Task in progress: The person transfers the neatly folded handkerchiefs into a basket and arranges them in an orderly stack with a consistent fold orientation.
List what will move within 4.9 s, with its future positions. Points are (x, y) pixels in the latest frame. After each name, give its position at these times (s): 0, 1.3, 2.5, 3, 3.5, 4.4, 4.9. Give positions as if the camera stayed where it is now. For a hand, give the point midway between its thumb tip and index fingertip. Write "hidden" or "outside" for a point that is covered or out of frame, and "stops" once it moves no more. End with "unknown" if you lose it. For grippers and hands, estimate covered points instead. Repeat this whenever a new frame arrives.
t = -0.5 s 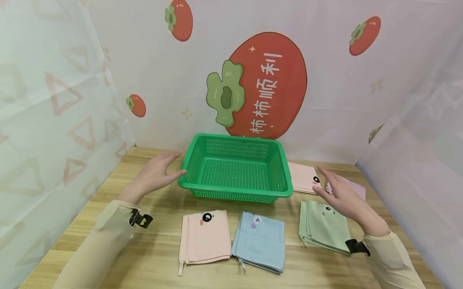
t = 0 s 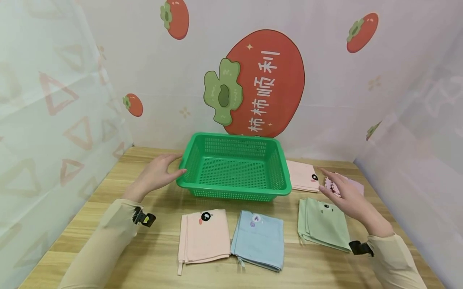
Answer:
right hand: (323, 180) (340, 181) (350, 181) (355, 182) (356, 186) (360, 191) (358, 196)

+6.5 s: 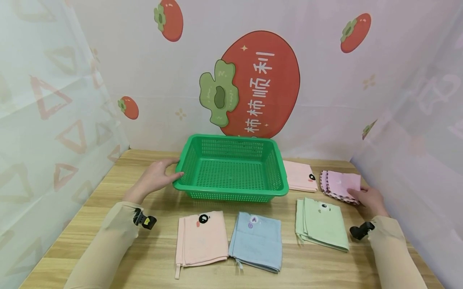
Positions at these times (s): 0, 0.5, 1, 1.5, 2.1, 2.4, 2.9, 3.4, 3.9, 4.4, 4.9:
lilac handkerchief with checkered trim: (341, 186) (341, 185) (341, 184) (342, 182) (344, 179) (345, 177) (344, 174) (342, 167) (336, 162) (329, 158) (321, 155)
right hand: (358, 190) (358, 188) (359, 187) (358, 184) (358, 181) (358, 179) (357, 175) (353, 169) (347, 163) (341, 160) (331, 156)

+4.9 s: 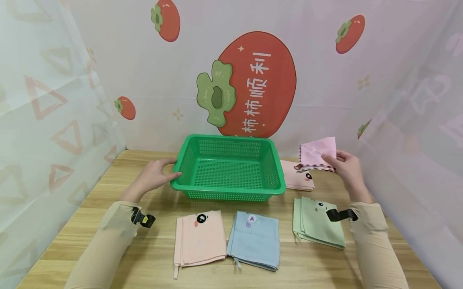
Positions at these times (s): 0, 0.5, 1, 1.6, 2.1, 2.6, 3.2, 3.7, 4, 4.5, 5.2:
lilac handkerchief with checkered trim: (317, 154) (307, 151) (297, 149) (289, 146) (280, 143) (271, 143) (263, 143) (257, 143) (253, 143) (248, 144) (241, 148)
right hand: (327, 155) (317, 152) (306, 150) (297, 146) (289, 143) (278, 142) (270, 143) (263, 142) (260, 142) (254, 143) (246, 147)

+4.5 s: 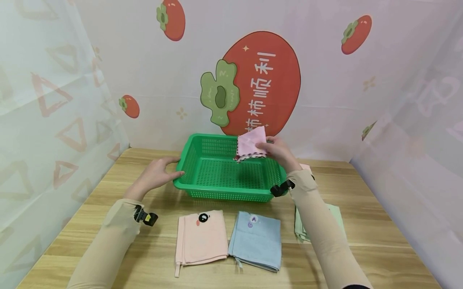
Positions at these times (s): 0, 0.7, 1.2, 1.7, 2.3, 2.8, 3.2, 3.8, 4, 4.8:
lilac handkerchief with checkered trim: (251, 144) (244, 148) (239, 151) (236, 153) (234, 157) (231, 160) (232, 165) (229, 171) (227, 174) (227, 174)
right hand: (257, 143) (249, 147) (245, 149) (242, 152) (240, 155) (240, 158) (242, 159) (244, 160) (244, 160) (248, 156)

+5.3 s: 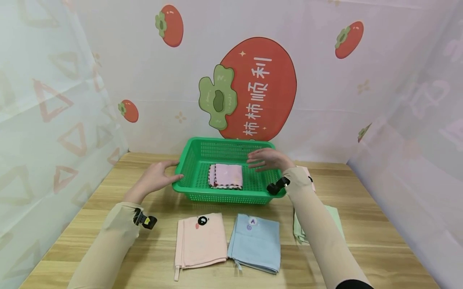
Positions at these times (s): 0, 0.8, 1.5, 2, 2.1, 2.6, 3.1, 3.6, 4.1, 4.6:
right hand: (249, 156) (253, 154) (263, 154) (274, 154) (277, 154) (286, 156) (295, 161) (304, 168) (313, 174) (324, 182)

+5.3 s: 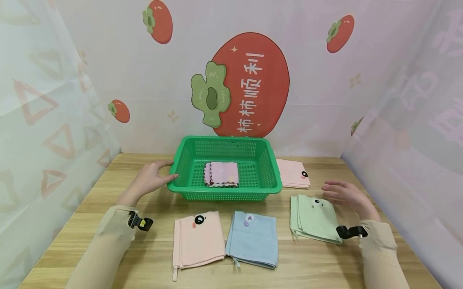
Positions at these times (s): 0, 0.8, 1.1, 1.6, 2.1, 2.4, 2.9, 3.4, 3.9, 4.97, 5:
right hand: (328, 185) (332, 197) (332, 201) (331, 206) (332, 212) (333, 212) (331, 210) (330, 207) (327, 210) (325, 203) (325, 203)

